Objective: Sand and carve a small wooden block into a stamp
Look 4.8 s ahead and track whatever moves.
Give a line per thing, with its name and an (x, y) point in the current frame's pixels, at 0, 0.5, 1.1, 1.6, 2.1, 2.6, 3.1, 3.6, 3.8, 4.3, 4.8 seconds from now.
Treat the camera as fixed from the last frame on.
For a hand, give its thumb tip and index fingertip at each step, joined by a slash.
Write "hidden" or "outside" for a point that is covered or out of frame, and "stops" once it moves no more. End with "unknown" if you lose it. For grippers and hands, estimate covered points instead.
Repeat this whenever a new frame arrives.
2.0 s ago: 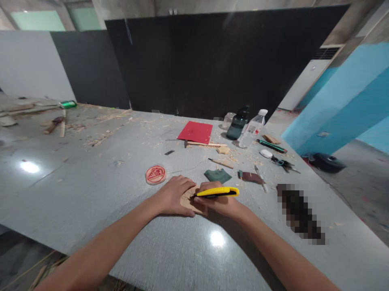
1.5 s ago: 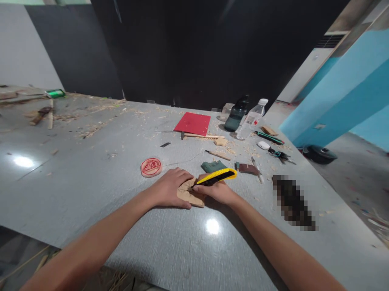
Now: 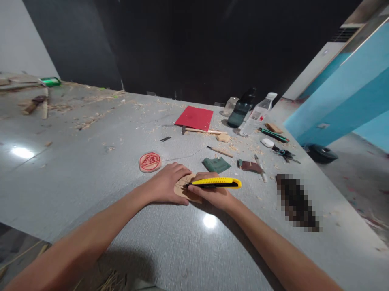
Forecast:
yellow utility knife: (215, 184) (211, 186) (210, 187) (219, 180) (217, 179) (217, 181) (224, 179) (218, 184) stops
left hand: (190, 206)/(193, 177) (188, 205)/(195, 169) (190, 205)/(197, 173) (188, 207)/(196, 178) (189, 207)/(193, 180) (188, 207)/(193, 180) (186, 204)/(189, 177) (187, 207)/(192, 180) stops
right hand: (188, 186)/(198, 194) (184, 187)/(191, 193) (184, 187)/(187, 192) (191, 187)/(197, 192) (187, 185)/(187, 182) (186, 186)/(188, 189) (191, 181)/(193, 185) (186, 186)/(188, 189) stops

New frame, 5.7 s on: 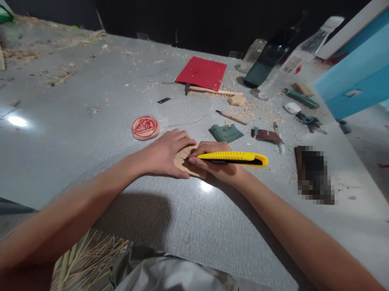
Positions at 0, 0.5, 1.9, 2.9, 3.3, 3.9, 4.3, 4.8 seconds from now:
small wooden block: (189, 162) (193, 169) (192, 168) (192, 169) (191, 169) (197, 173) (193, 166) (194, 168)
yellow utility knife: (230, 158) (234, 151) (232, 155) (228, 158) (228, 166) (234, 151) (259, 149) (233, 159)
left hand: (191, 177)/(198, 150) (191, 184)/(198, 156) (194, 185)/(198, 155) (195, 184)/(199, 156) (194, 183)/(197, 157) (194, 189)/(196, 161) (188, 182)/(197, 153) (192, 184)/(204, 147)
right hand: (189, 161)/(190, 165) (192, 160)/(196, 163) (190, 159)/(191, 161) (188, 161)/(189, 159) (189, 165)/(188, 167) (194, 163)/(197, 167) (208, 151)/(209, 157) (192, 159)/(191, 160)

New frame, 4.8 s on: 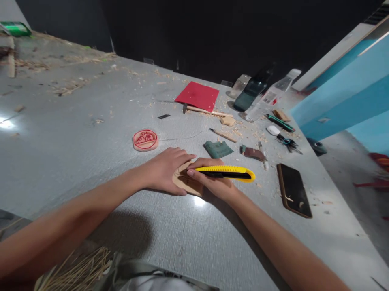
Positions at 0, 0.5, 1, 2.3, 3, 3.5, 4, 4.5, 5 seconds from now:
small wooden block: (188, 179) (188, 185) (188, 185) (192, 182) (190, 180) (205, 176) (205, 181) (206, 182) (187, 149)
yellow utility knife: (222, 172) (218, 175) (217, 176) (224, 170) (220, 178) (230, 175) (238, 172) (245, 173) (308, 186)
left hand: (186, 196)/(197, 160) (186, 197)/(199, 153) (187, 197)/(200, 154) (190, 201)/(201, 161) (189, 199)/(199, 156) (202, 192)/(211, 156) (201, 194)/(209, 161) (200, 196)/(208, 171) (188, 164)/(190, 139)
right hand: (187, 171)/(186, 172) (183, 176)/(183, 175) (183, 178)/(183, 174) (191, 175)/(191, 177) (188, 182)/(189, 179) unknown

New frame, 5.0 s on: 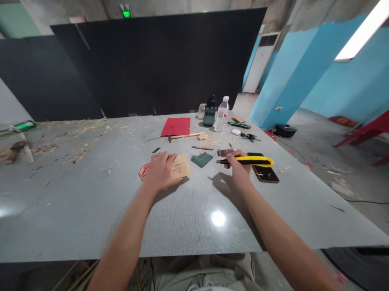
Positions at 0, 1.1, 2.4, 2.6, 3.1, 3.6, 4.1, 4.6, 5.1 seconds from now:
small wooden block: (179, 167) (191, 177) (189, 177) (190, 177) (191, 177) (195, 186) (196, 185) (193, 185) (189, 169)
yellow utility knife: (248, 161) (214, 176) (211, 175) (210, 176) (211, 174) (211, 172) (216, 170) (224, 165) (235, 169)
left hand: (183, 177)/(178, 159) (191, 187)/(193, 164) (191, 187)/(191, 161) (191, 188)/(192, 162) (192, 191)/(192, 168) (194, 198)/(194, 177) (195, 199)/(195, 178) (193, 199)/(193, 177) (190, 179)/(188, 160)
right hand: (224, 153)/(229, 161) (192, 175)/(193, 178) (189, 176)/(191, 179) (188, 177)/(191, 179) (190, 177)/(195, 181) (191, 176)/(196, 179) (199, 174)/(203, 177) (207, 170)/(213, 172) (215, 158)/(216, 159)

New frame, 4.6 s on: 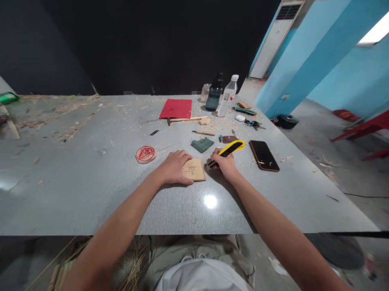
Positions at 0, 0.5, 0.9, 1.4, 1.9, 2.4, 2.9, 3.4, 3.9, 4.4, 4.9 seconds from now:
small wooden block: (193, 170) (189, 153) (193, 152) (194, 148) (183, 149) (194, 160) (196, 160) (197, 160) (199, 161) (196, 162) (195, 161)
yellow utility knife: (227, 151) (238, 155) (217, 160) (226, 155) (213, 165) (222, 163) (226, 159) (228, 162) (230, 161) (228, 164) (226, 162)
left hand: (192, 183)/(193, 162) (190, 163)/(189, 143) (196, 163)/(189, 139) (190, 153)/(180, 143) (177, 144)/(166, 139) (192, 156)/(183, 144) (195, 162)/(191, 149) (194, 162)/(191, 148) (194, 162)/(190, 147) stops
right hand: (209, 156)/(214, 158) (219, 142)/(219, 144) (199, 155)/(198, 158) (205, 150)/(206, 158) (194, 160)/(194, 162) (202, 153)/(203, 158) (207, 151)/(207, 156) (209, 151)/(209, 158) (212, 150)/(211, 157) (208, 153)/(208, 160) (206, 153)/(206, 160)

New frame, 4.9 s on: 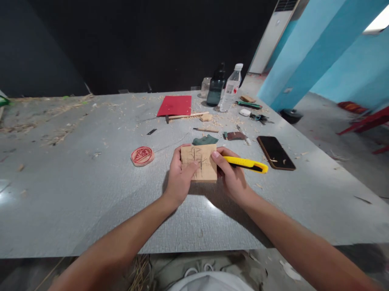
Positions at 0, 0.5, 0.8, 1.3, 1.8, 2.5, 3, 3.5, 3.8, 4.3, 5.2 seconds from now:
small wooden block: (199, 162) (176, 150) (176, 150) (185, 155) (186, 153) (207, 170) (205, 184) (199, 187) (199, 187) (200, 186) (202, 180)
yellow utility knife: (243, 163) (216, 162) (214, 159) (211, 156) stops
green-backed sandpaper piece: (205, 141) (205, 141) (205, 141) (209, 140) (211, 143) (238, 132) (232, 160) (210, 221) (203, 171) (202, 183) (205, 163)
left hand: (198, 160)/(190, 148) (173, 148)/(178, 148) (174, 147)/(186, 145) (180, 151)/(179, 150) (179, 152)/(179, 148) (198, 178)/(207, 172) (197, 177)/(203, 170) (195, 172)/(197, 176) (198, 183)/(201, 169) (199, 202)/(199, 174) (201, 199)/(191, 172)
right hand: (212, 152)/(211, 161) (217, 161)/(212, 156) (221, 158)/(213, 151) (198, 156)/(198, 152) (199, 154)/(199, 152) (228, 137)/(239, 134) (219, 159)/(206, 145) (218, 204)/(191, 199) (214, 186)/(198, 183) (216, 201)/(194, 194) (213, 186)/(196, 180)

